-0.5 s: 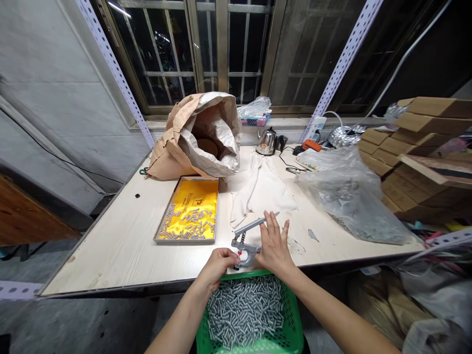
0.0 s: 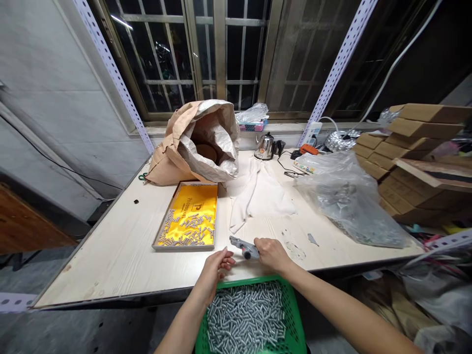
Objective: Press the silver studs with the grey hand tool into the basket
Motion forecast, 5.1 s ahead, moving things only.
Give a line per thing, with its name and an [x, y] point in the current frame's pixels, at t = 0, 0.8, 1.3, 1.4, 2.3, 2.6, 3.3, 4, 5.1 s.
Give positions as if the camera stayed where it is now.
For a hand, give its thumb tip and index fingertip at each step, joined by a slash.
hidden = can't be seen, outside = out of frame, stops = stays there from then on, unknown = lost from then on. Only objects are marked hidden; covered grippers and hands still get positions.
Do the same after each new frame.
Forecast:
grey hand press pliers: [246, 247] [253, 258] [251, 254] [251, 250] [246, 255] [244, 255] [242, 252] [252, 257] [247, 251]
silver stud: hidden hidden hidden [213, 234] [237, 267] [235, 269] [233, 267] hidden hidden
left hand: [229, 248]/[234, 256] [226, 277]/[225, 275] [208, 235]/[210, 235] [216, 238]/[214, 233] [239, 269]/[229, 241] [237, 262]/[226, 241] [238, 262]/[234, 272] [210, 232]/[211, 235] [238, 263]/[238, 265]
right hand: [259, 249]/[258, 249] [261, 250]/[261, 233] [261, 248]/[263, 232] [261, 245]/[263, 229] [259, 250]/[257, 231] [258, 249]/[256, 240] [252, 247]/[252, 232] [261, 253]/[262, 236] [258, 252]/[259, 229]

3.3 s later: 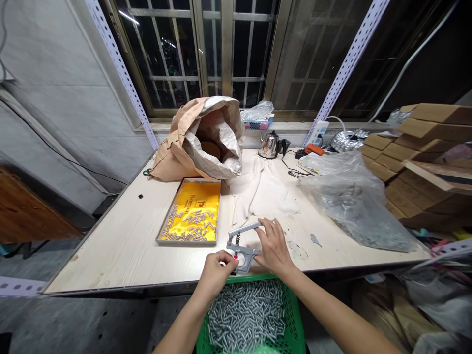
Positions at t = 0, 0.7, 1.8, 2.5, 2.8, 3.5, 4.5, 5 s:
grey hand press pliers: [244, 249] [254, 254] [249, 248] [246, 247] [244, 247] [251, 250] [251, 244] [248, 251]
silver stud: hidden hidden hidden hidden hidden hidden [219, 224] [237, 263]
left hand: [240, 259]/[236, 268] [213, 228]/[214, 231] [241, 259]/[240, 261] [230, 246]/[232, 245] [235, 250]/[239, 260] [207, 233]/[210, 235] [220, 228]/[220, 224] [240, 264]/[235, 240]
right hand: [255, 244]/[254, 229] [263, 251]/[264, 233] [261, 250]/[262, 227] [260, 248]/[258, 243] [258, 244]/[257, 239] [260, 244]/[262, 229] [263, 245]/[264, 226] [262, 252]/[258, 229]

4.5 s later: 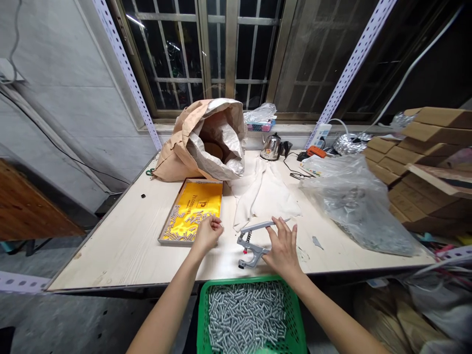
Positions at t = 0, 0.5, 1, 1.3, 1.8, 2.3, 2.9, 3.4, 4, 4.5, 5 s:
grey hand press pliers: [253, 246] [250, 252] [249, 255] [248, 255] [247, 248] [257, 257] [257, 254] [253, 246] [250, 251] [249, 256] [249, 259]
silver stud: [221, 225] [238, 264] [240, 268] [239, 269] [240, 260] [236, 286] hidden hidden hidden hidden hidden
silver stud: hidden hidden hidden hidden hidden hidden hidden [234, 251] [240, 263] [240, 268] [240, 272]
left hand: [222, 229]/[221, 225] [241, 265]/[237, 241] [243, 271]/[237, 239] [244, 270]/[235, 240] [239, 258]/[239, 270] [233, 276]/[233, 279] [216, 222]/[218, 219] [236, 252]/[236, 247] [247, 264]/[230, 234] [246, 272]/[234, 236] [245, 277]/[236, 238]
right hand: [265, 247]/[265, 228] [263, 253]/[260, 231] [264, 257]/[260, 232] [261, 251]/[259, 238] [258, 248]/[260, 243] [264, 251]/[266, 236] [270, 253]/[267, 235] [263, 245]/[263, 227] [264, 253]/[260, 231] [264, 257]/[259, 233] [261, 259]/[261, 231]

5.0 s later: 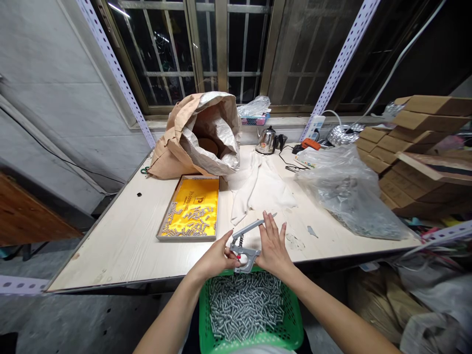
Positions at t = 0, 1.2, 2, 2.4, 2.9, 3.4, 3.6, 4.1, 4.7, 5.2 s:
grey hand press pliers: [246, 250] [241, 240] [250, 264] [253, 261] [245, 242] [236, 239] [235, 239] [235, 241] [235, 242] [235, 231]
silver stud: [238, 263] [235, 251] hidden hidden hidden hidden hidden hidden hidden hidden
silver stud: hidden hidden hidden hidden [185, 220] [225, 249] [225, 250] [224, 252] [225, 254] [226, 241]
left hand: [243, 267]/[233, 231] [234, 243]/[237, 255] [224, 290]/[223, 291] [182, 230]/[182, 229] [189, 225]/[190, 225] [228, 248]/[225, 248] [228, 249]/[225, 250] [225, 252]/[223, 254] [228, 254]/[226, 258] [218, 235]/[224, 244]
right hand: [258, 250]/[257, 223] [251, 238]/[252, 235] [264, 258]/[260, 239] [261, 255]/[264, 239] [254, 241]/[258, 224] [250, 238]/[248, 217] [250, 239]/[248, 218] [250, 241]/[248, 219] [250, 238]/[246, 223] [243, 232]/[247, 227]

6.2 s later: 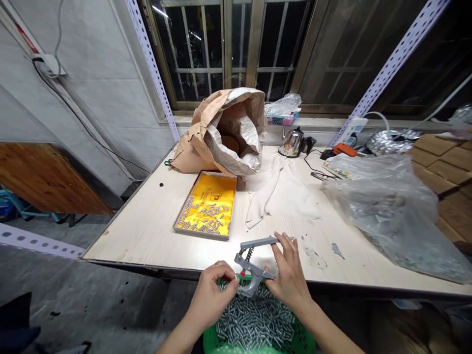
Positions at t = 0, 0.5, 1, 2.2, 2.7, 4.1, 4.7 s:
grey hand press pliers: [253, 266] [271, 266] [259, 243] [257, 246] [256, 250] [260, 232] [257, 233]
silver stud: hidden hidden [231, 231] [245, 256] [246, 261] hidden [246, 242]
left hand: [235, 278]/[233, 287] [203, 227]/[202, 231] [229, 229]/[229, 233] [249, 254]/[245, 258] [252, 264]/[247, 264] [240, 231]/[245, 243] [251, 241]/[249, 245]
right hand: [270, 265]/[269, 242] [278, 264]/[283, 246] [273, 242]/[276, 225] [273, 250]/[272, 224] [272, 256]/[268, 226] [272, 234]/[274, 233] [271, 233]/[271, 216]

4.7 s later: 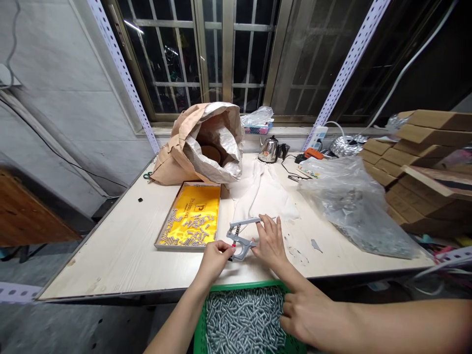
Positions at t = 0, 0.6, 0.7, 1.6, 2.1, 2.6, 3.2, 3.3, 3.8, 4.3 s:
grey hand press pliers: [243, 240] [254, 240] [255, 240] [256, 240] [255, 241] [255, 241] [257, 240] [254, 242] [250, 244] [248, 246]
silver stud: [232, 251] [233, 227] [236, 226] hidden hidden hidden hidden hidden hidden hidden
silver stud: hidden hidden hidden hidden hidden [198, 216] [250, 239] [243, 243] [239, 255] [239, 258]
left hand: [237, 248]/[235, 253] [232, 230]/[233, 226] [237, 230]/[237, 224] [180, 221]/[184, 221] [180, 219]/[180, 218] [200, 215]/[199, 218] [254, 247]/[250, 232] [246, 245]/[240, 231] [242, 253]/[231, 236] [243, 255]/[232, 240]
right hand: [255, 238]/[254, 221] [265, 238]/[268, 224] [266, 238]/[269, 223] [263, 237]/[271, 225] [261, 238]/[269, 226] [261, 239]/[268, 226] [263, 238]/[269, 226] [262, 239]/[268, 226] [262, 243]/[260, 222] [258, 246]/[260, 223]

